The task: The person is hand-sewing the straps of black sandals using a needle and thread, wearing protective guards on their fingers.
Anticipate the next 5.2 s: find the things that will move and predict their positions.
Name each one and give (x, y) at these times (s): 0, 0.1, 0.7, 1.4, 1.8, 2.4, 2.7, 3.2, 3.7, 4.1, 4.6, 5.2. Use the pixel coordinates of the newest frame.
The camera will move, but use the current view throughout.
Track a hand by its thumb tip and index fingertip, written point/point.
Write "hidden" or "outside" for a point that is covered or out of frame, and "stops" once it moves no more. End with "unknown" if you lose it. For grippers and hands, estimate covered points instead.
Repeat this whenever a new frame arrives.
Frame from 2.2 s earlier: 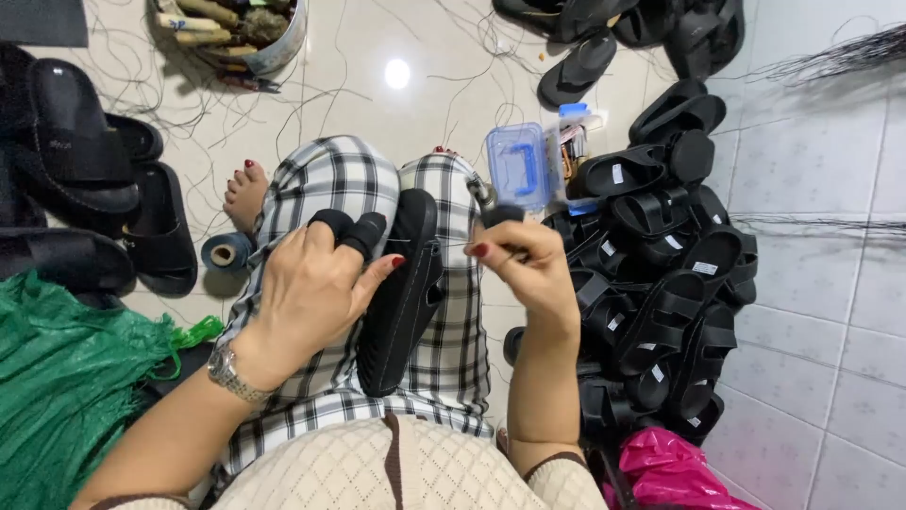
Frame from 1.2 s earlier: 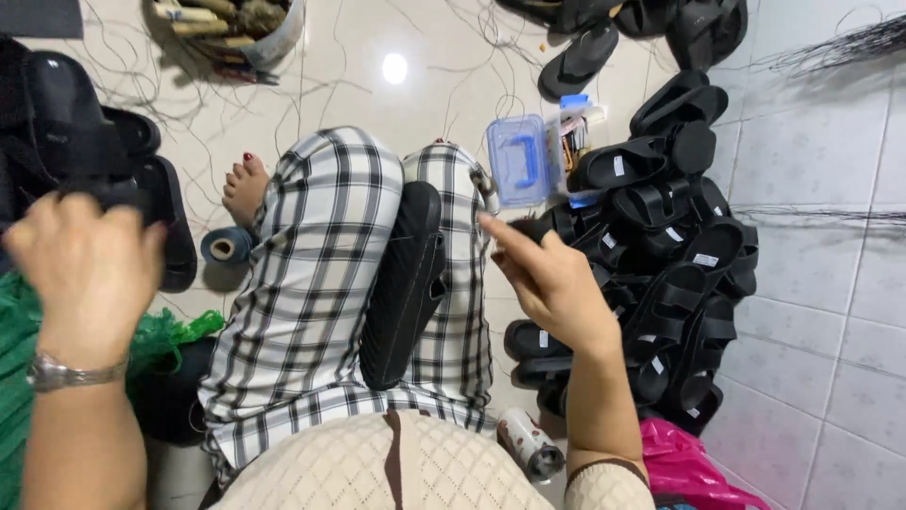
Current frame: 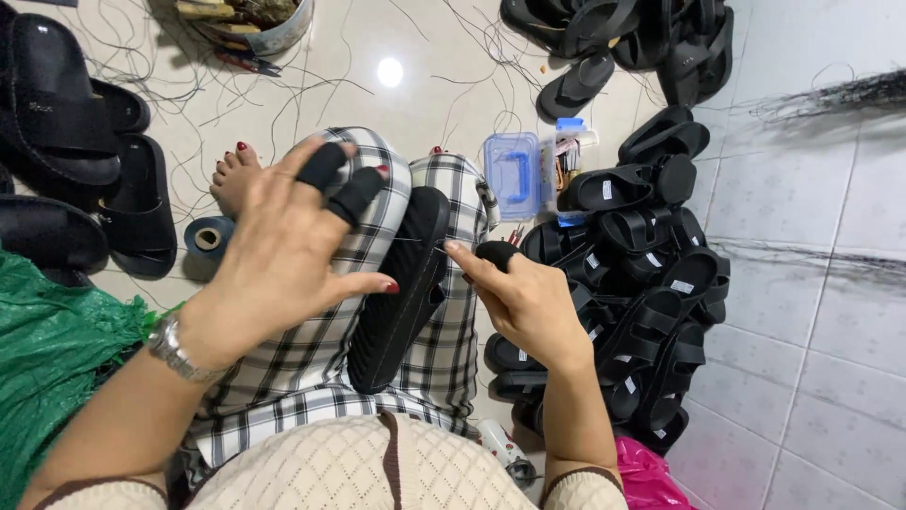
wooden-handled sewing awl: (473, 262) (473, 258) (464, 254) (468, 256) (466, 254) (532, 305) (494, 282) (483, 275) (583, 307) (497, 296) (487, 285) (550, 252)
strand of dark sewing thread: (403, 241) (404, 240) (406, 237) (419, 243) (421, 242) (472, 281) (423, 245) (413, 248) (479, 250) (414, 267) (429, 268) (418, 256)
left hand: (388, 294)/(347, 240) (400, 301)/(404, 174) (415, 295)/(374, 233) (395, 266)/(400, 258) (400, 267)/(404, 257) (421, 290)/(406, 226) (412, 303)/(390, 220) (397, 283)/(393, 236) (163, 219)/(135, 190) (395, 320)/(412, 318) (402, 305)/(357, 330) (284, 282)/(246, 314)
right hand: (478, 276)/(454, 248) (479, 274)/(454, 246) (465, 270)/(441, 239) (456, 262)/(456, 253) (463, 265)/(448, 247) (527, 317)/(508, 274) (455, 276)/(456, 272) (484, 245)/(469, 223) (569, 270)/(576, 252) (451, 278)/(451, 278) (450, 264)/(445, 269) (520, 231)/(525, 239)

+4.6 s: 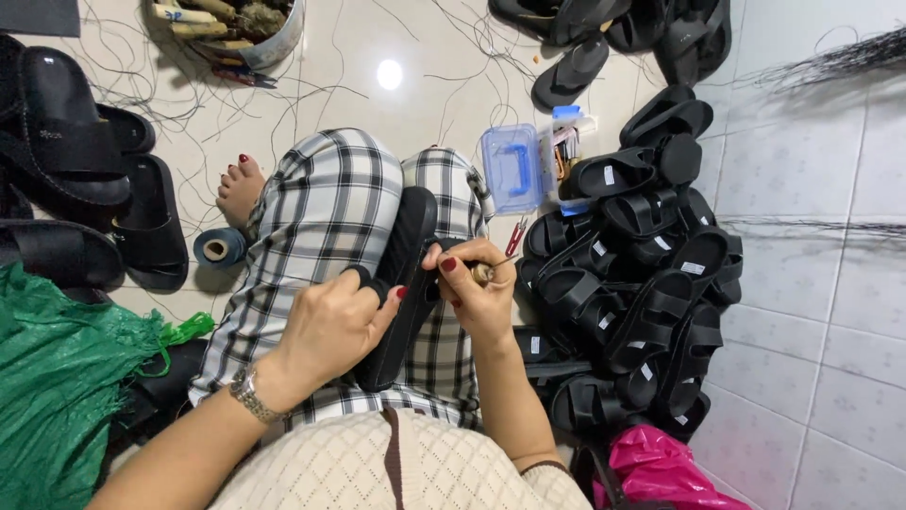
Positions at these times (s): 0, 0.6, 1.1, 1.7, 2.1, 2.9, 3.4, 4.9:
wooden-handled sewing awl: (483, 272) (546, 236) (503, 242) (481, 246) (481, 246) (481, 246) (481, 246) hidden
red thread snips: (515, 237) (515, 237) (515, 237) (519, 231) (510, 243) (449, 234) (445, 226) hidden
strand of dark sewing thread: (425, 259) (415, 249) hidden hidden hidden (417, 234) (426, 240) hidden
left hand: (402, 297)/(359, 325) (287, 283)/(252, 317) (365, 212)/(351, 161) (392, 196)/(367, 159) (392, 189)/(381, 154) (410, 257)/(362, 274) (426, 253)/(414, 248) (355, 238)/(362, 215)
right hand: (444, 253)/(441, 258) (515, 217)/(520, 225) (499, 221)/(503, 211) (514, 242)/(520, 234) (504, 253)/(509, 256) (451, 250)/(455, 218) (449, 237)/(449, 214) (452, 223)/(452, 232)

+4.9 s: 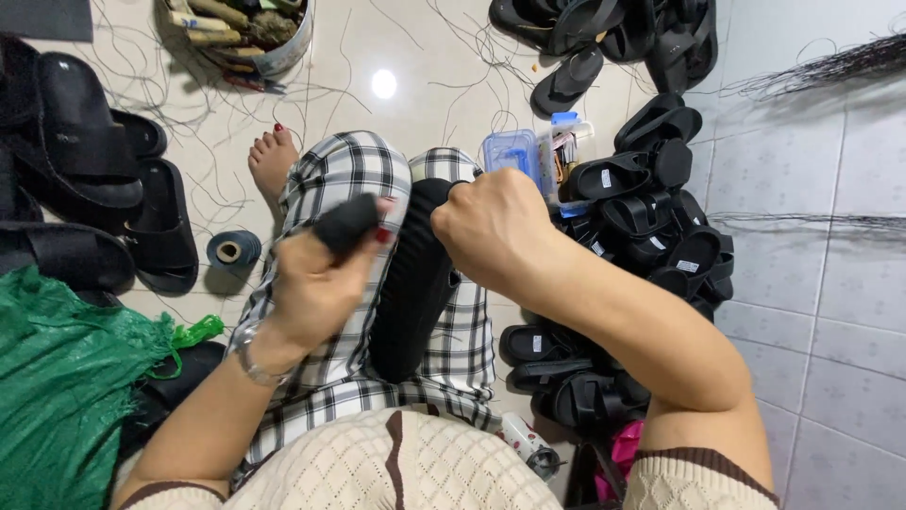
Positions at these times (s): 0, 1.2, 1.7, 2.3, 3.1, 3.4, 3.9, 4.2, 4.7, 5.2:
black sandal: (415, 280) (328, 407) (402, 259) (404, 220) (411, 222) (409, 223) (402, 222) (404, 224) (407, 215) (400, 219)
wooden-handled sewing awl: hidden hidden hidden hidden hidden hidden hidden hidden (518, 232) (463, 310)
red thread snips: hidden (451, 416) (443, 309) (422, 272) (504, 274) hidden hidden hidden (495, 278) (495, 278)
left hand: (381, 242)/(390, 220) (252, 393)/(344, 345) (395, 366)/(365, 310) (395, 332)/(379, 293) (412, 314)/(385, 244) (422, 316)/(380, 240) (414, 313)/(375, 247) (407, 310)/(377, 244) (416, 312)/(393, 298) (371, 334)/(340, 260)
right hand: (468, 228)/(468, 236) (414, 446)/(407, 368) (422, 322)/(426, 300) (397, 272)/(418, 209) (497, 275)/(518, 264) (478, 237)/(477, 243) (477, 237)/(493, 230) (489, 235)/(489, 225) (522, 221)/(523, 204) (461, 323)/(432, 302)

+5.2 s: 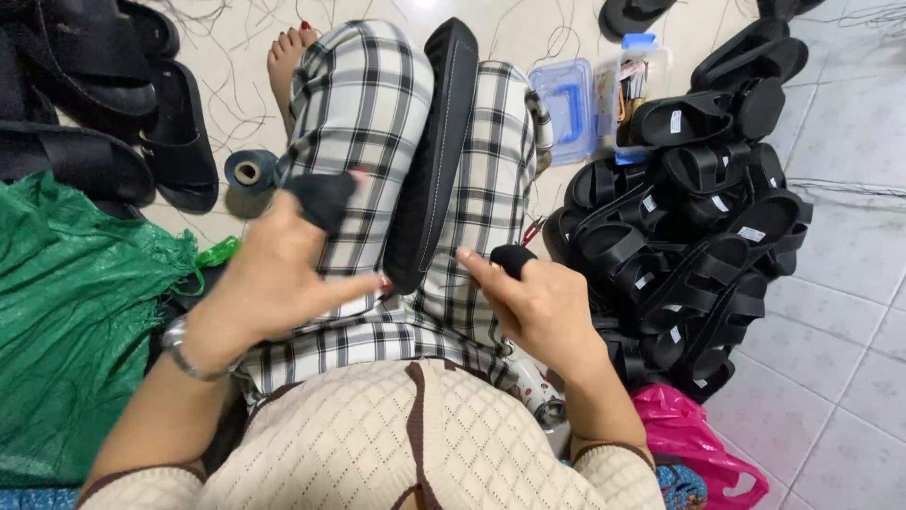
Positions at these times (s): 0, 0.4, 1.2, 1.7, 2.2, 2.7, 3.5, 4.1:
black sandal: (432, 156) (437, 145) (437, 148) (441, 143) (447, 135) (453, 137) (444, 144) (437, 151)
wooden-handled sewing awl: (495, 269) (478, 270) (477, 278) (480, 289) (477, 281) (473, 266) (469, 277) (506, 313)
left hand: (389, 289)/(358, 200) (425, 290)/(379, 250) (408, 291)/(372, 255) (417, 290)/(380, 258) (433, 273)/(393, 256) (428, 277)/(389, 255) (422, 279)/(381, 250) (367, 314)/(395, 279)
right hand: (491, 284)/(461, 259) (434, 285)/(449, 219) (480, 299)/(445, 266) (482, 304)/(446, 268) (477, 293)/(447, 257) (483, 267)/(444, 257) (456, 268)/(445, 266) (382, 294)/(379, 283)

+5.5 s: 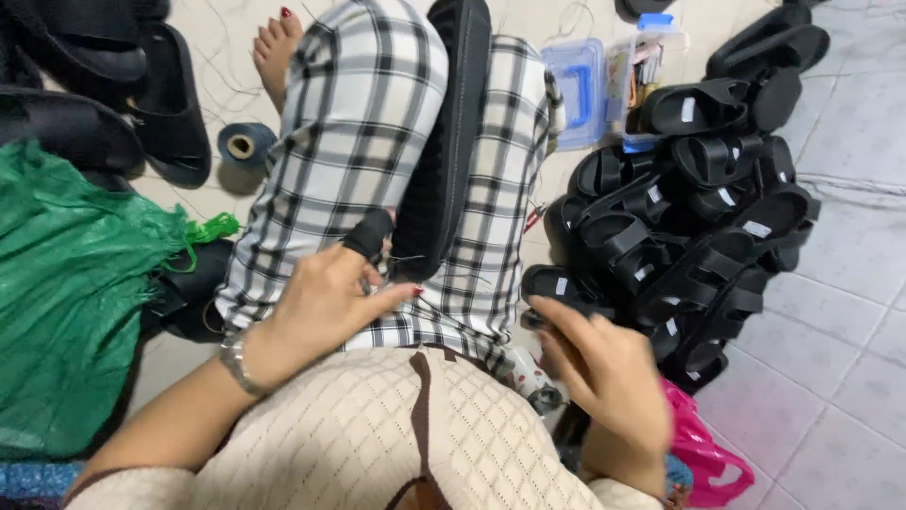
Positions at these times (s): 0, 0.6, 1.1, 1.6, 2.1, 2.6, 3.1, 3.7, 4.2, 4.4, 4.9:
wooden-handled sewing awl: (573, 340) (740, 355) (485, 311) (464, 309) (671, 288) (713, 287) (489, 278) (498, 279) (481, 268) (477, 262) (478, 277)
strand of dark sewing thread: (446, 280) (556, 307) (443, 322) (430, 295) (599, 259) (461, 277) (415, 265) (420, 263) (421, 262) (421, 259) (414, 271)
left hand: (416, 290)/(392, 250) (438, 285)/(388, 282) (449, 294)/(395, 275) (444, 297)/(400, 248) (448, 298)/(412, 215) (266, 242)/(263, 180) (419, 312)/(426, 176) (431, 291)/(436, 196) (430, 284)/(418, 205) (430, 282)/(387, 233) (394, 285)/(361, 275)
right hand: (545, 340)/(528, 302) (792, 352)/(847, 313) (437, 308)/(445, 267) (439, 292)/(430, 282) (695, 253)/(688, 254) (679, 272)/(747, 262) (484, 298)/(457, 263) (496, 301)/(460, 258) (483, 284)/(453, 256) (467, 276)/(451, 253) (467, 283)/(470, 260)

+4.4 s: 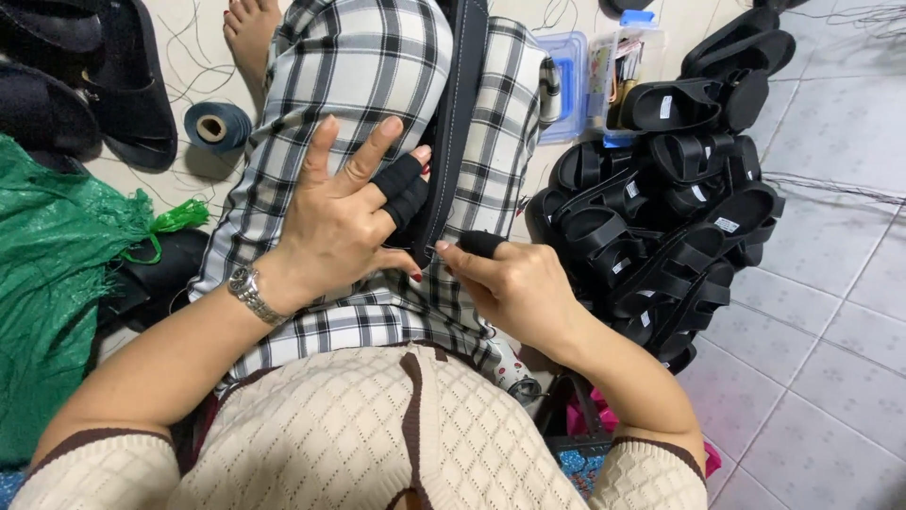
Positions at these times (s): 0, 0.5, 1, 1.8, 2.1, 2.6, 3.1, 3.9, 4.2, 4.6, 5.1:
black sandal: (449, 125) (438, 136) (438, 136) (438, 136) (444, 137) (428, 140) stops
wooden-handled sewing awl: (470, 255) (473, 270) (456, 268) (494, 286) (522, 319) (778, 330) (504, 296) (497, 258) (486, 248) (495, 272) (486, 259)
strand of dark sewing thread: (411, 251) (406, 263) (421, 259) (415, 259) (459, 287) (609, 278) (422, 273) (419, 268) (408, 270) (391, 244) (421, 253)
left hand: (420, 275)/(375, 224) (385, 278)/(350, 268) (395, 288)/(398, 266) (414, 287)/(401, 218) (435, 277)/(427, 213) (137, 180)/(125, 138) (361, 349)/(391, 337) (358, 326)/(326, 340) (335, 334)/(295, 371) (195, 201)/(141, 118) (407, 294)/(417, 174)
right hand: (459, 269)/(443, 245) (461, 276)/(465, 252) (454, 267)/(449, 252) (461, 281)/(457, 268) (495, 324)/(482, 328) (791, 291)/(790, 284) (457, 301)/(460, 302) (485, 238)/(475, 249) (457, 237)/(459, 248) (484, 277)/(464, 244) (481, 274)/(444, 245)

